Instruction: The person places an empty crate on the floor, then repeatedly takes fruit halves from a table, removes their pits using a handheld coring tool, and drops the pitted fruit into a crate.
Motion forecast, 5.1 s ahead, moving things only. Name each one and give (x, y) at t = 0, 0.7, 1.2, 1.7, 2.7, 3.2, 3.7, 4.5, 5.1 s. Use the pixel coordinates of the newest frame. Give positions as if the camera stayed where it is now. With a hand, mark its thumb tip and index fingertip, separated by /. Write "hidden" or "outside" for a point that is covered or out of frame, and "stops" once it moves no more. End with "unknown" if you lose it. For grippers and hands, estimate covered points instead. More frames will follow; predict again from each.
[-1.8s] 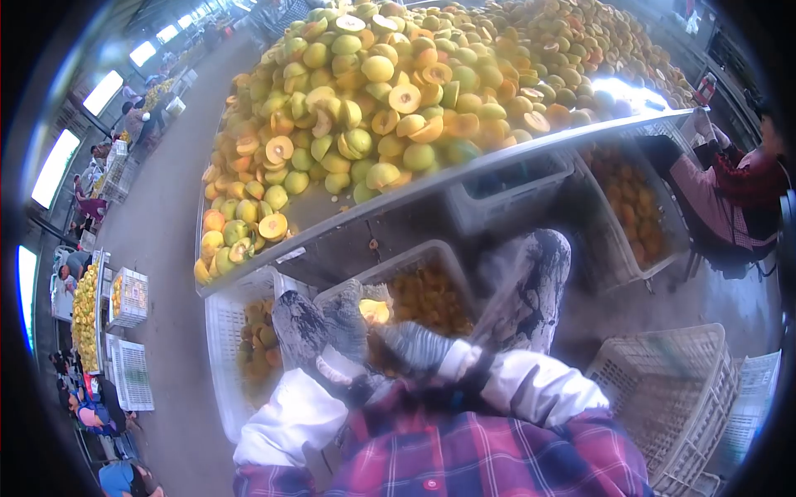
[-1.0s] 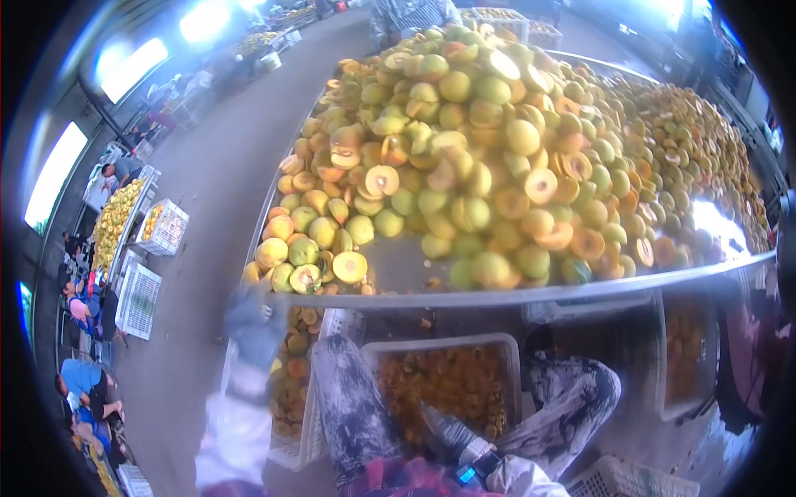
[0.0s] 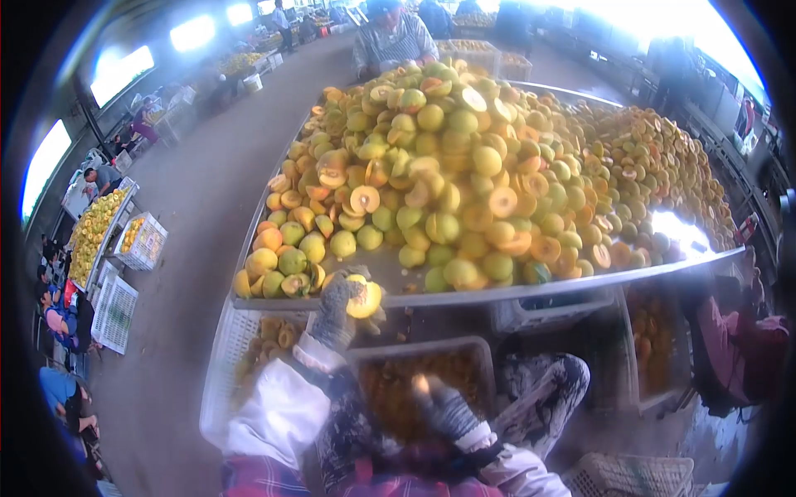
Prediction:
handheld coring tool: (420, 385) (407, 388) (420, 406) (411, 397) (420, 413) (405, 410) (421, 425) (417, 419) (424, 415)
yellow peach half: (363, 299) (399, 378) (417, 402) (417, 392) (409, 399) (417, 412) hidden hidden hidden
yellow peach half: (337, 282) (337, 282) (337, 282) (337, 282) (337, 282) (337, 282) (337, 282) (363, 277) (363, 351)
left hand: (354, 276)/(365, 273) (369, 351)/(382, 353) (403, 369)/(400, 367) (401, 352)/(418, 370) (382, 359)/(403, 376) (403, 373)/(419, 392) (297, 357)/(289, 351) (366, 279)/(359, 254) (341, 331)/(371, 336)
right hand: (419, 388)/(416, 387) (402, 395)/(398, 390) (428, 408)/(418, 423) (416, 418)/(408, 404) (417, 424)/(411, 424) (413, 419)/(396, 418) (424, 434)/(424, 435) (414, 417)/(419, 419) (423, 418)/(419, 413)

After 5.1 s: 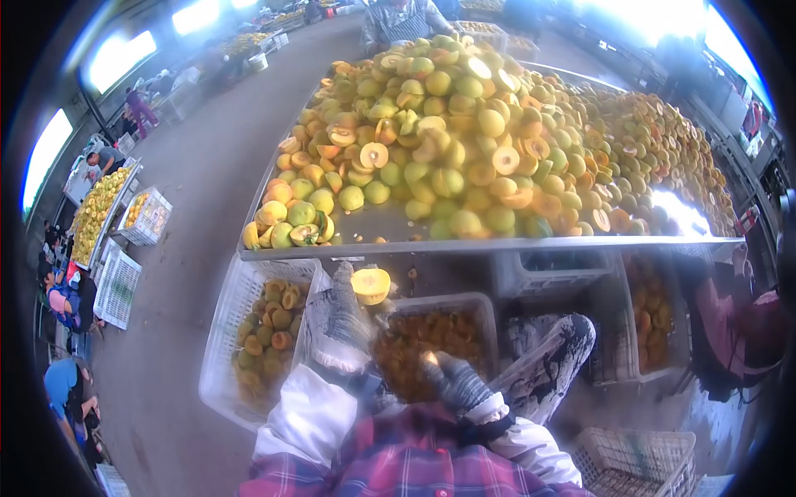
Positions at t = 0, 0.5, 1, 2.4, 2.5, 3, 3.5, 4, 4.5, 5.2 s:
handheld coring tool: (428, 359) (415, 330) (421, 338) (420, 354) (416, 356) (424, 350) (421, 350) (422, 348) (441, 357) (426, 358)
yellow peach half: (371, 285) (405, 325) (409, 335) (401, 347) (405, 349) (413, 349) (407, 360) (415, 347) (409, 338) hidden
left hand: (350, 263)/(379, 271) (400, 315)/(400, 304) (398, 331)/(397, 318) (388, 329)/(391, 321) (391, 330)/(393, 322) (401, 332)/(408, 331) (406, 340)/(413, 343) (410, 327)/(418, 324) (398, 314)/(410, 317) (303, 214)/(292, 195)
right hand: (427, 360)/(423, 358) (421, 343)/(413, 338) (421, 343)/(414, 354) (421, 371)/(416, 353) (418, 367)/(410, 358) (428, 356)/(416, 360) (418, 350)/(406, 365) (425, 347)/(405, 365) (435, 359)/(432, 362) (419, 354)/(426, 362)

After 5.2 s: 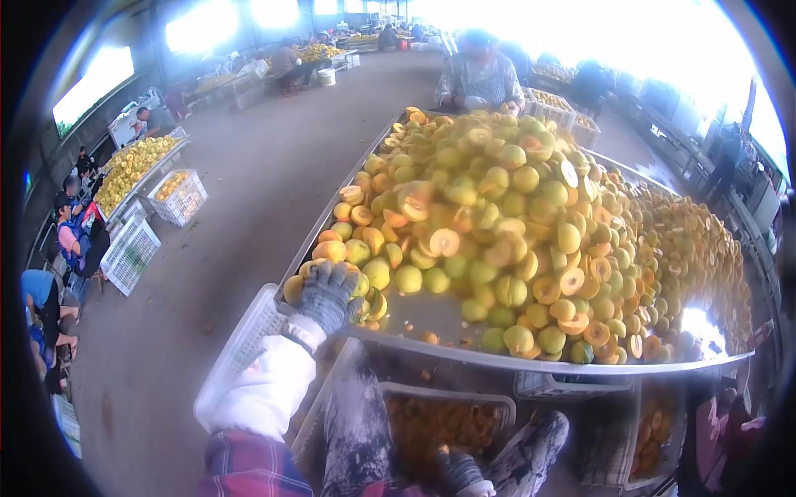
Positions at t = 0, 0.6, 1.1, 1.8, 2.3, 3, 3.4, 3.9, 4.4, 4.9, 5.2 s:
handheld coring tool: (444, 451) (448, 437) (449, 433) (459, 427) (452, 438) (462, 454) (445, 452) (456, 458) (432, 458) stops
yellow peach half: hidden hidden (412, 265) (454, 418) (449, 426) (469, 449) (455, 446) (472, 460) (439, 459) hidden hidden
left hand: (360, 293)/(352, 267) (397, 255)/(405, 238) (416, 258)/(408, 256) (451, 409)/(450, 399) (437, 420)/(434, 410) (480, 424)/(480, 436) (450, 415)/(455, 422) (476, 427)/(473, 435) (430, 419)/(449, 446) (288, 377)/(276, 378) (412, 288)/(411, 258)
right hand: (440, 448)/(442, 453) (446, 433)/(444, 441) (450, 430)/(447, 431) (435, 468)/(459, 421) (442, 456)/(446, 443) (471, 458)/(450, 458) (437, 465)/(431, 458) (473, 458)/(453, 469) (427, 475)/(423, 469) (409, 486)/(417, 481) (426, 457)/(428, 457)

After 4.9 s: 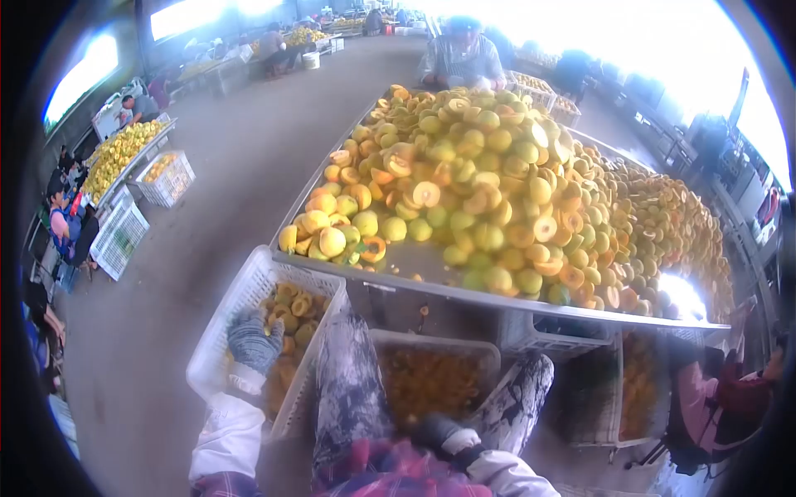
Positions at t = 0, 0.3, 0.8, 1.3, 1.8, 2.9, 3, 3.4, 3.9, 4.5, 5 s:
handheld coring tool: (421, 399) (420, 402) (432, 392) (449, 364) (435, 366) (429, 371) (449, 373) (431, 375) (434, 384) (433, 389) (408, 419)
yellow-green peach half: (393, 229) (393, 229) (417, 226) (424, 342) (436, 360) (453, 363) (452, 365) (443, 367) (444, 376) (433, 384) hidden
left hand: (282, 315)/(271, 318) (398, 231)/(397, 205) (424, 230)/(418, 210) (416, 320)/(428, 318) (426, 342)/(435, 342) (451, 345)/(461, 352) (455, 344)/(463, 353) (441, 341)/(450, 352) (456, 369)/(456, 371) (437, 354)/(449, 372) (302, 301)/(290, 283)
right hand: (401, 428)/(409, 426) (417, 396)/(418, 400) (431, 391)/(426, 391) (449, 388)/(450, 361) (421, 393)/(425, 373) (433, 380)/(418, 379) (456, 379)/(432, 381) (440, 387)/(425, 389) (431, 402)/(416, 393) (437, 400)/(417, 400) (406, 416)/(398, 430)

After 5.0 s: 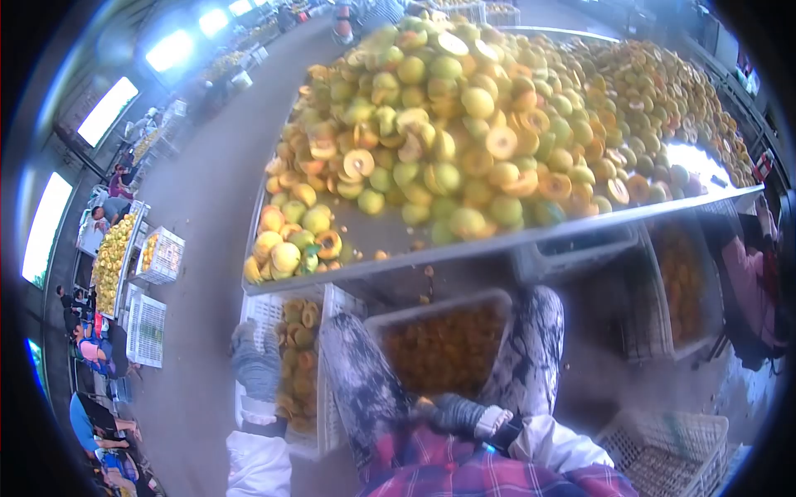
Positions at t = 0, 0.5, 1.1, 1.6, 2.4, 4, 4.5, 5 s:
handheld coring tool: (423, 404) (434, 381) (434, 341) (440, 342) (443, 383) (444, 357) (433, 365) (431, 360)
yellow-green peach half: (371, 200) (375, 203) (382, 295) (407, 333) (409, 332) (441, 348) (435, 353) (429, 347)
left hand: (272, 330)/(255, 319) (381, 210)/(364, 185) (350, 278)/(381, 277) (387, 309)/(402, 302) (386, 312)/(407, 314) (438, 329)/(445, 326) (427, 318)/(437, 331) (410, 308)/(425, 315)
right hand: (417, 403)/(419, 416) (430, 375)/(426, 380) (436, 349)/(431, 335) (426, 348)/(426, 342) (428, 390)/(424, 382) (434, 375)/(423, 373) (427, 392)/(419, 385) (419, 387)/(428, 378)

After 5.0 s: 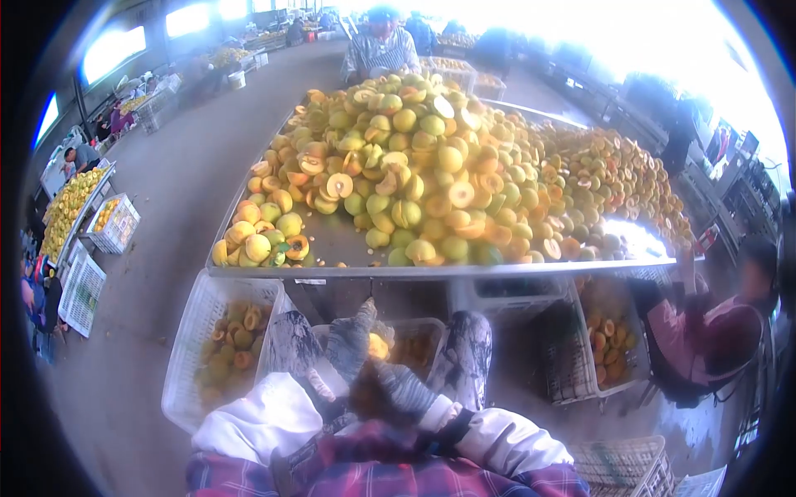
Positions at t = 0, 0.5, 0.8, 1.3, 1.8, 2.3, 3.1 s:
handheld coring tool: (376, 362) (375, 363) (373, 360) (365, 360) (365, 374) (368, 381) (379, 383)
yellow-green peach half: (377, 347) (376, 349) (376, 348) (373, 345) (370, 363) (368, 369) (379, 372)
left hand: (368, 307)/(378, 317) (370, 311)/(378, 319) (384, 319)/(386, 323) (368, 304)/(382, 333) (357, 325)/(375, 344) (347, 333)/(368, 351) (377, 332)/(388, 360)
right hand: (363, 384)/(371, 379) (368, 377)/(359, 382) (359, 380)/(358, 387) (375, 365)/(365, 375) (373, 382)/(359, 378) (365, 388)/(358, 387) (373, 403)/(364, 391)

